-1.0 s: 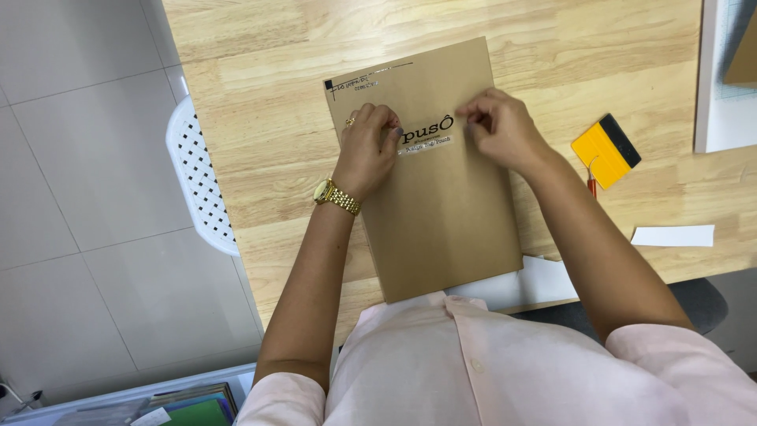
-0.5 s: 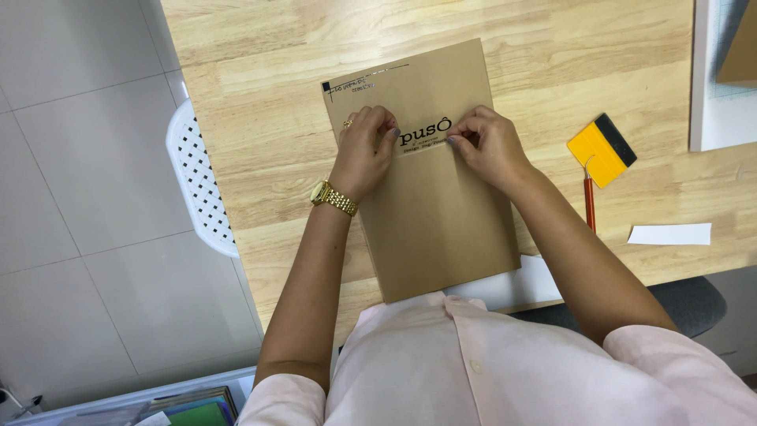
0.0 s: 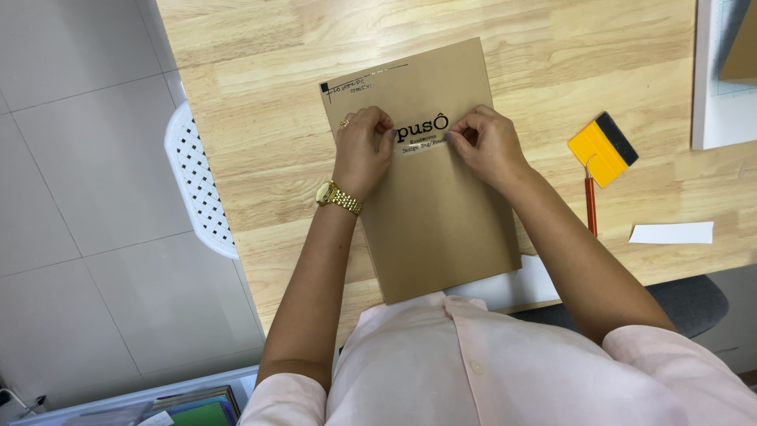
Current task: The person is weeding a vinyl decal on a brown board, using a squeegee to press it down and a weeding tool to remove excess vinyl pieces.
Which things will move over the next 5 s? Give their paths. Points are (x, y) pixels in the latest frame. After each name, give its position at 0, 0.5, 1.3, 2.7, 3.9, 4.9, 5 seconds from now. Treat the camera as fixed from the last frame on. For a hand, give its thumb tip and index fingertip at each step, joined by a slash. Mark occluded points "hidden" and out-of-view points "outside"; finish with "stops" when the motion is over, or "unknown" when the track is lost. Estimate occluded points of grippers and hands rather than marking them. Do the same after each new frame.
clear transfer film decal with black lettering: (422, 133) (422, 131) (421, 131) (422, 130) (425, 182) (429, 219) (430, 220)
left hand: (394, 134)/(390, 129) (396, 129)/(389, 127) (392, 126)/(389, 124) (397, 130)/(392, 122) (385, 157)/(407, 167) (418, 204)/(405, 200) (422, 208)/(409, 203)
right hand: (452, 135)/(454, 133) (451, 133)/(455, 134) (451, 136)/(454, 135) (445, 134)/(450, 132) (456, 186)/(461, 193) (435, 209)/(441, 205) (435, 210)/(441, 207)

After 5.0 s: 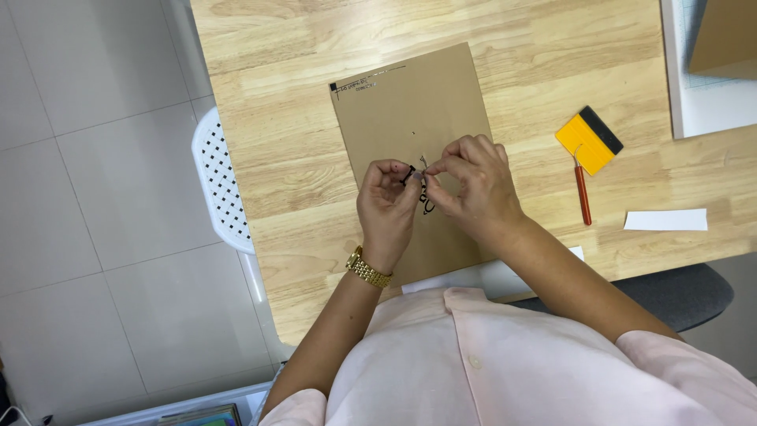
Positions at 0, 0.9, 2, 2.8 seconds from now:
clear transfer film decal with black lettering: (425, 186) (429, 186) (426, 217) (439, 186)
left hand: (417, 175)/(406, 171) (418, 176)/(406, 170) (422, 217)/(384, 175) (405, 189)/(393, 164)
right hand: (428, 175)/(434, 173) (477, 153)/(472, 158) (457, 207)/(447, 208) (466, 180)/(467, 178)

